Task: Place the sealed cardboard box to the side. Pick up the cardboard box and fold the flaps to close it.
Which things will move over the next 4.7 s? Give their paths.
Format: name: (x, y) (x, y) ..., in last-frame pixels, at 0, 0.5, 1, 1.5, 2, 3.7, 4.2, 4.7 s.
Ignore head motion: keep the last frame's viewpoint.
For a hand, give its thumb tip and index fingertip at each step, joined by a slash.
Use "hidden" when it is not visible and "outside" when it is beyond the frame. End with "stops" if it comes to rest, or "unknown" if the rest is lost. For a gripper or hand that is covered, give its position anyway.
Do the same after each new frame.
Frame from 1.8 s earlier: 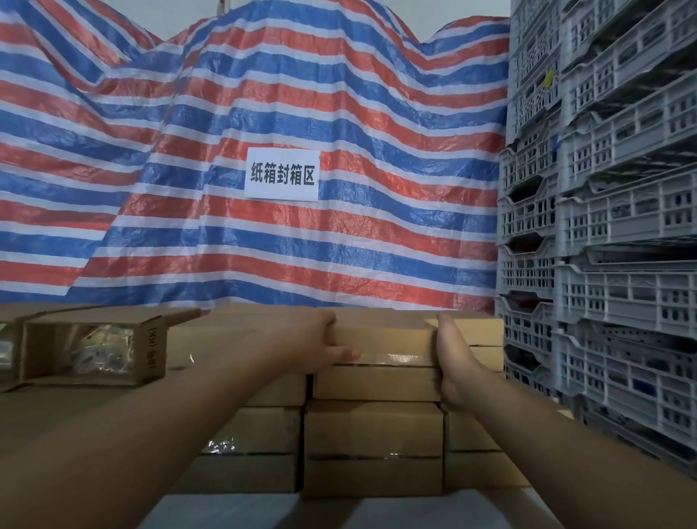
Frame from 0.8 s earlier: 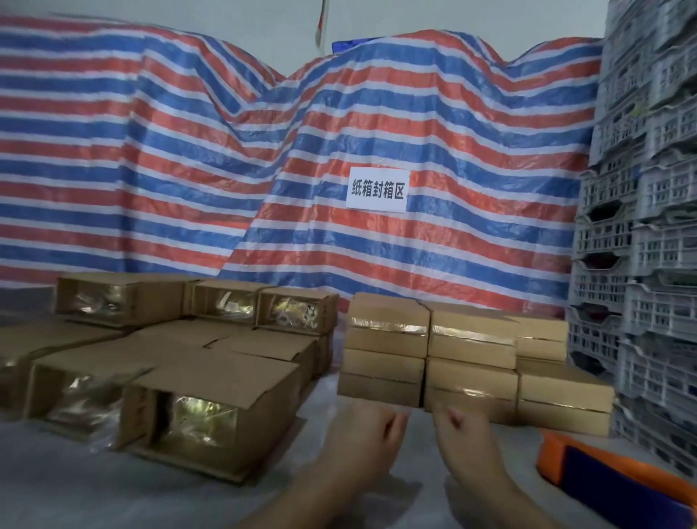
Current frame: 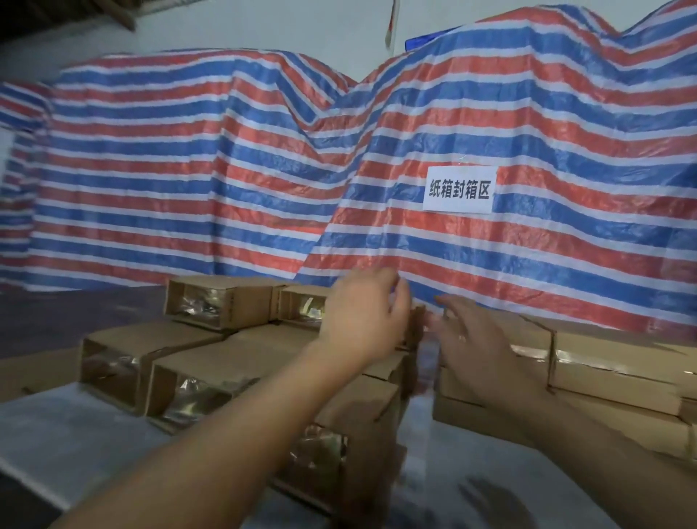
cardboard box with bagged parts: (221, 302) (232, 309) (227, 300) (282, 286) (440, 342) hidden hidden (564, 500)
left hand: (407, 275)/(403, 292) (216, 291)/(234, 265) (214, 273)/(228, 272) (291, 217)/(291, 219) (532, 254)/(526, 261) unknown
right hand: (429, 312)/(427, 294) (260, 267)/(286, 251) (228, 282)/(261, 265) (295, 223)/(298, 219) (547, 265)/(527, 268) unknown

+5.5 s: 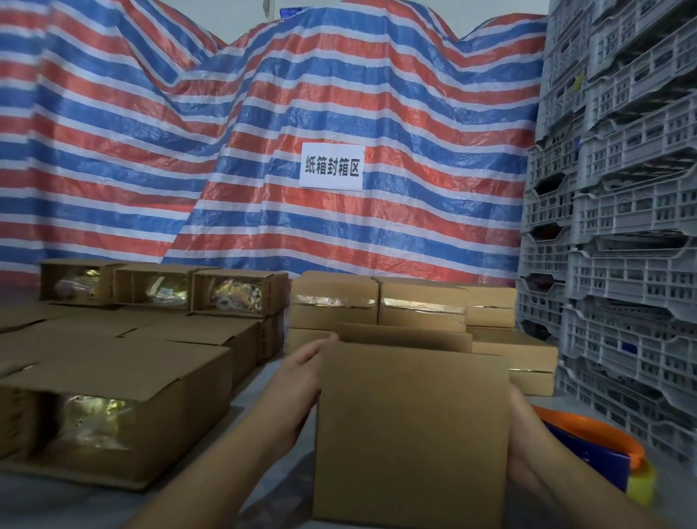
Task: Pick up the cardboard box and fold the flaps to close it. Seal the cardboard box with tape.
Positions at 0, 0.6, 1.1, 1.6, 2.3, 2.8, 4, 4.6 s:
cardboard box with bagged parts: (412, 425) (410, 423) (409, 429) (409, 431) (408, 441) (407, 441) (405, 449) (407, 449)
orange and blue tape dispenser: (594, 453) (594, 453) (594, 453) (594, 453) (594, 453) (594, 453) (552, 440) (513, 299)
left hand: (342, 343)/(356, 350) (355, 352)/(356, 355) (348, 362)/(363, 362) (355, 370)/(329, 313) (351, 365)/(357, 366) (376, 342)/(374, 324) (461, 438)/(435, 356) (464, 437)/(434, 365)
right hand: (462, 379)/(459, 402) (462, 373)/(449, 397) (467, 356)/(434, 358) (454, 378)/(432, 362) (456, 368)/(435, 362) (460, 373)/(438, 374) (514, 433)/(548, 435) (507, 249)/(485, 275)

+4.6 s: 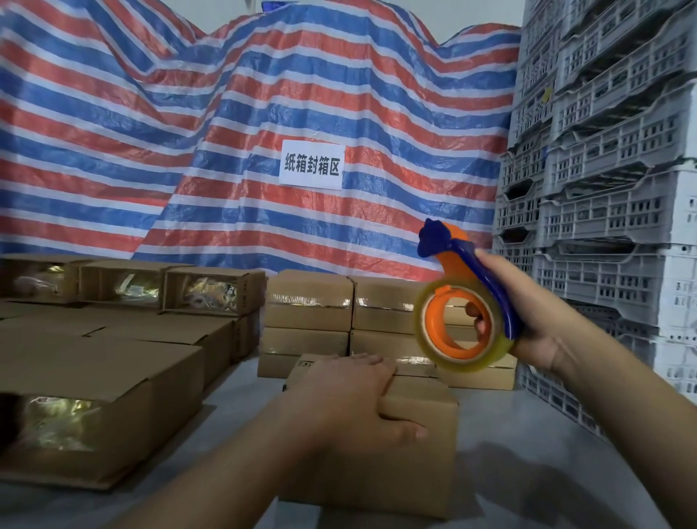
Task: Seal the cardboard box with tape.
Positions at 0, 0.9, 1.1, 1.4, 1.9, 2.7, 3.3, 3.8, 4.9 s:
orange and blue tape dispenser: (466, 303) (431, 323) (426, 323) (424, 324) (415, 328) (428, 312) (409, 333) stops
left hand: (423, 429)/(401, 363) (341, 262)/(370, 307) (360, 263)/(373, 302) (352, 289)/(362, 300) (336, 326)/(338, 325) (297, 312)/(298, 312) (267, 350)/(268, 366) (287, 363)/(283, 388) (348, 385)/(329, 335)
right hand: (466, 255)/(448, 279) (418, 267)/(410, 304) (411, 268)/(410, 309) (406, 268)/(406, 309) (384, 280)/(386, 304) (397, 268)/(404, 299) (359, 294)/(368, 310) stops

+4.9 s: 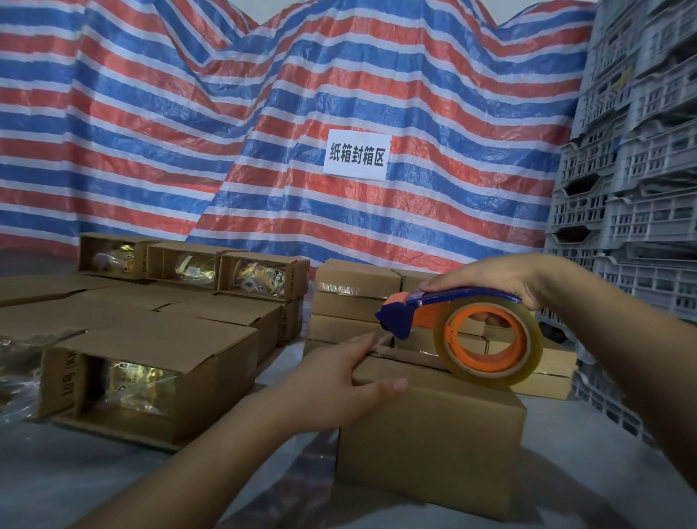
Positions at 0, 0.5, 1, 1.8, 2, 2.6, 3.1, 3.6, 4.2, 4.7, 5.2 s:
orange and blue tape dispenser: (474, 333) (524, 347) (576, 362) (640, 367) (666, 387) (675, 414) outside outside (629, 465) outside outside
left hand: (407, 379)/(383, 327) (400, 378)/(382, 338) (403, 379)/(395, 335) (467, 418)/(448, 348) (467, 419)/(447, 347) (550, 440)/(504, 375) (549, 435)/(525, 362) (550, 435)/(519, 374) (549, 431)/(523, 365) (547, 434)/(508, 373) (461, 340)/(444, 313)

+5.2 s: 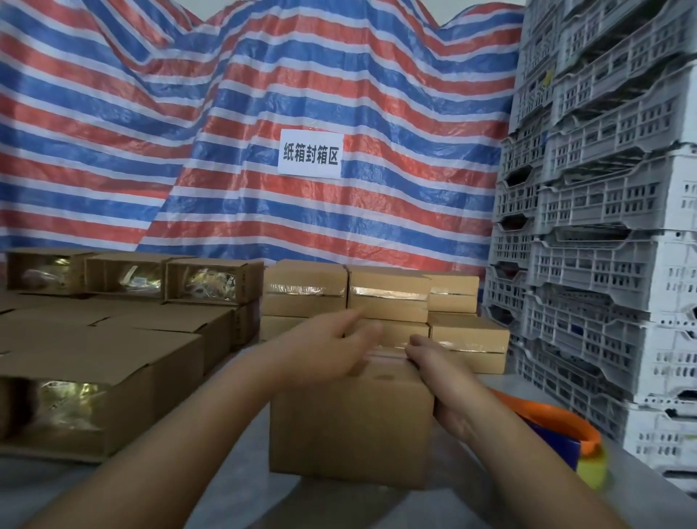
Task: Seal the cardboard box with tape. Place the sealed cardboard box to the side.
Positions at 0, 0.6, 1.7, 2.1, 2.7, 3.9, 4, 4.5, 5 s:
cardboard box with bagged parts: (352, 414) (354, 412) (347, 420) (365, 409) (419, 328) (460, 303) (459, 302) (467, 301) (467, 301)
left hand: (380, 327)/(372, 304) (296, 341)/(290, 339) (293, 349)/(290, 350) (316, 350)/(319, 375) (365, 277)/(373, 298) (465, 297)/(431, 281) (462, 295)/(428, 277) (435, 264)/(428, 268) (341, 350)/(320, 380)
right hand: (403, 345)/(403, 335) (409, 343)/(393, 360) (408, 382)/(421, 343) (423, 344)/(419, 391) (484, 299)/(448, 314) (509, 273)/(489, 287) (511, 270)/(497, 288) (504, 247)/(493, 265) (372, 344)/(376, 371)

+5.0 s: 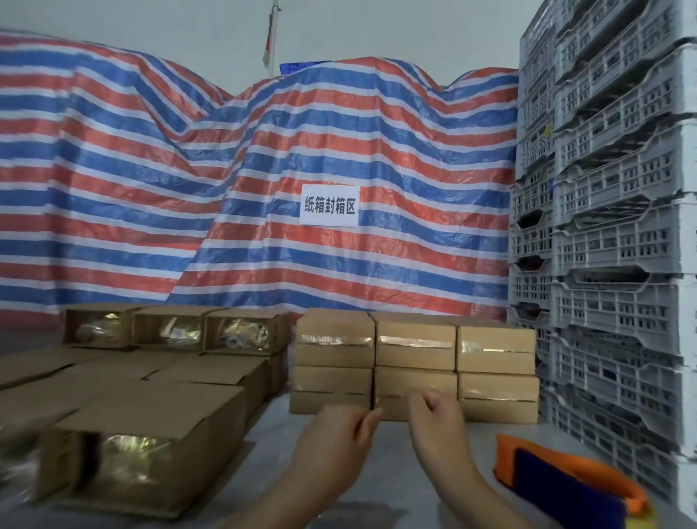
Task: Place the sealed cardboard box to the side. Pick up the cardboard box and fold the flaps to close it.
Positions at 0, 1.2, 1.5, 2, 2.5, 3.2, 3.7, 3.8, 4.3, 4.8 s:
open cardboard box with bagged parts: (245, 330) (245, 330) (245, 330) (249, 334) (246, 326) (305, 359) (373, 469) (371, 472) (374, 468) (396, 453)
left hand: (380, 404)/(360, 434) (290, 336)/(287, 361) (220, 304)/(210, 319) (216, 321)/(213, 305) (220, 297)/(223, 295) (239, 294)/(248, 296) (324, 382)/(316, 383) (326, 388)/(317, 391) (299, 387)/(326, 409) (324, 394)/(345, 406)
right hand: (408, 397)/(416, 425) (308, 353)/(306, 369) (256, 317)/(256, 322) (259, 321)/(266, 305) (270, 302)/(270, 302) (344, 297)/(338, 314) (410, 392)/(412, 410) (414, 393)/(411, 409) (457, 395)/(418, 421) (451, 401)/(436, 437)

